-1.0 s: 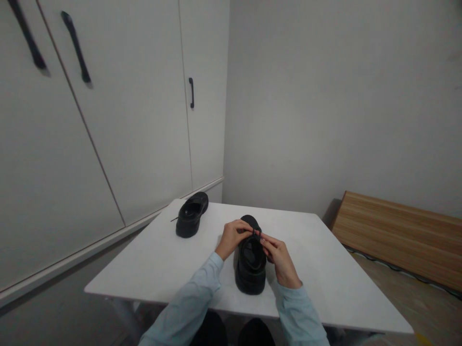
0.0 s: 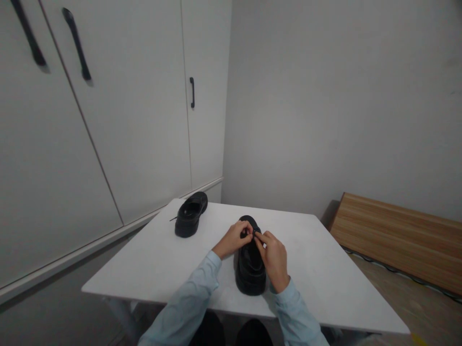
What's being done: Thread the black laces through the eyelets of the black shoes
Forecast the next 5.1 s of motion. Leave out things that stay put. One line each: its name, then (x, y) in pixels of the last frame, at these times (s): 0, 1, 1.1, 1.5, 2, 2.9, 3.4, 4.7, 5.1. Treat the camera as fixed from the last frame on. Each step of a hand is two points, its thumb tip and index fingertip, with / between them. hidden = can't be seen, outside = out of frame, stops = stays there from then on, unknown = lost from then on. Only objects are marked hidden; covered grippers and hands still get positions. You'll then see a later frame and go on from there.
black leather shoe: (250, 259) (250, 259) (250, 259) (250, 259) (250, 259) (250, 259) (250, 259) (275, 235) (308, 220)
black shoelace: (253, 235) (254, 236) (253, 236) (254, 235) (253, 236) (252, 236) (252, 237) (282, 223) (314, 211)
left hand: (251, 236)/(252, 236) (252, 237)/(253, 237) (252, 236)/(253, 236) (246, 234)/(248, 236) (250, 236)/(246, 237) (245, 235)/(240, 239) (246, 236)/(240, 239) (231, 282)/(237, 269) (230, 281)/(237, 270)
right hand: (258, 238)/(252, 236) (254, 236)/(255, 237) (254, 236)/(255, 237) (260, 237)/(260, 239) (256, 237)/(261, 242) (261, 241)/(266, 246) (259, 241)/(265, 247) (278, 248)/(282, 247) (311, 230)/(316, 229)

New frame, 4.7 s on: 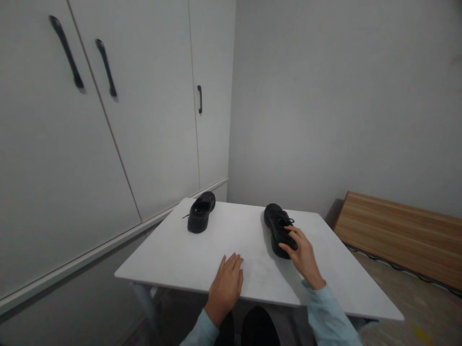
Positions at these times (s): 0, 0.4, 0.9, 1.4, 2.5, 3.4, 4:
black leather shoe: (279, 230) (310, 216) (314, 228) (313, 227) (306, 226) stops
black leather shoe: (201, 211) (201, 211) (201, 211) (201, 211) (227, 211) (257, 233) (259, 243)
black shoelace: (285, 219) (316, 209) (318, 219) (317, 218) (309, 216) stops
left hand: (240, 270)/(245, 260) (239, 270)/(245, 260) (240, 271)/(246, 262) (221, 242)/(225, 233) (229, 230)/(237, 218) (267, 261)/(278, 242) (208, 213)/(208, 210)
right hand: (282, 241)/(285, 241) (313, 226)/(317, 225) (317, 236)/(320, 233) (315, 232)/(317, 228) (286, 220)/(284, 217) (263, 232)/(263, 216) (265, 233)/(262, 217)

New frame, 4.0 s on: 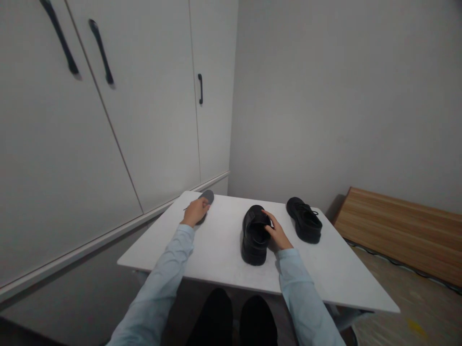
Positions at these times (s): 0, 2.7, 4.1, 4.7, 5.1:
gray insole: (206, 202) (237, 234) (237, 234) (237, 234) (239, 243)
black shoelace: (186, 207) (186, 207) (222, 215) (225, 220) (225, 220)
left hand: (208, 206)/(208, 203) (224, 222)/(221, 217) (227, 223)/(227, 215) (233, 236)/(236, 226) (247, 227)/(249, 227)
right hand: (265, 227)/(262, 211) (274, 226)/(269, 220) stops

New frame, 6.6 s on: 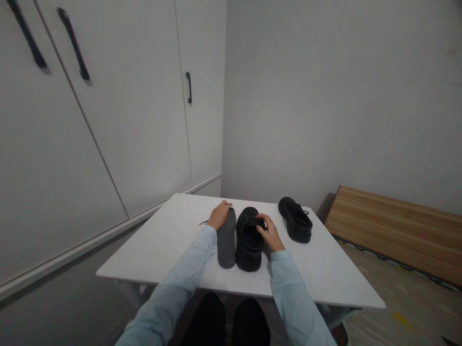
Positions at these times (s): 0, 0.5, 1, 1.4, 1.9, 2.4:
black leather shoe: (249, 238) (249, 239) (248, 241) (257, 257) (250, 212) (249, 241)
gray insole: (227, 237) (226, 234) (225, 238) (244, 263) (242, 278) (249, 252)
left hand: (226, 210)/(233, 206) (229, 202)/(234, 202) (231, 202)/(238, 205) (251, 213)/(256, 215) (251, 227)/(254, 231) (248, 230)/(250, 234)

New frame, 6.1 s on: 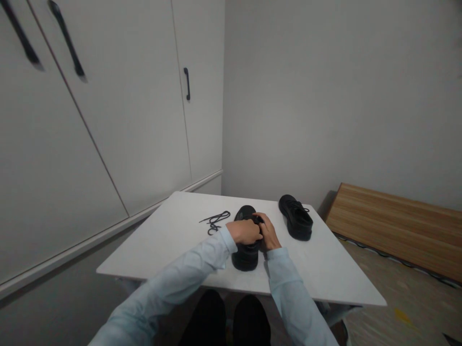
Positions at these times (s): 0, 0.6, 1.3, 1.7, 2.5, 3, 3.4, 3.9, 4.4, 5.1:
black leather shoe: (246, 244) (248, 233) (249, 234) (247, 234) (245, 240) stops
black shoelace: (216, 221) (216, 221) (216, 221) (216, 221) (217, 221) (216, 221) (216, 217) (222, 223) (226, 224) (226, 225)
right hand: (260, 224)/(253, 216) (260, 224)/(253, 216) (258, 227)/(250, 221) (256, 226)/(247, 221) (255, 226)/(247, 224) (246, 219)/(244, 224) (243, 217)/(242, 216) stops

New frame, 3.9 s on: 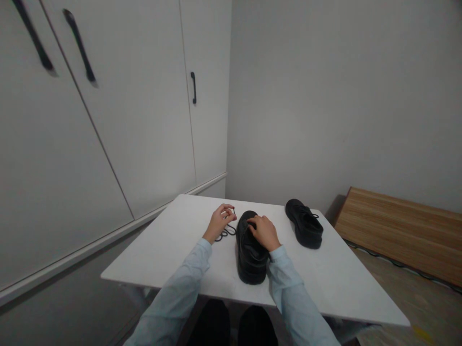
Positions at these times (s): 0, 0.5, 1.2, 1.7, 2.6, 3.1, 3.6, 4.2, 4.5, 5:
left hand: (235, 215)/(234, 209) (239, 223)/(240, 224) (241, 222)/(244, 221) (243, 222)/(245, 220) (250, 220)/(251, 222) (251, 220)/(252, 222) (259, 214)/(260, 213) (261, 222)/(264, 222) stops
right hand: (250, 226)/(246, 223) (249, 226)/(246, 223) (250, 225)/(248, 224) (251, 224)/(248, 224) (255, 220)/(253, 221) (257, 219)/(255, 221) (266, 219)/(263, 217) (270, 221)/(267, 219) stops

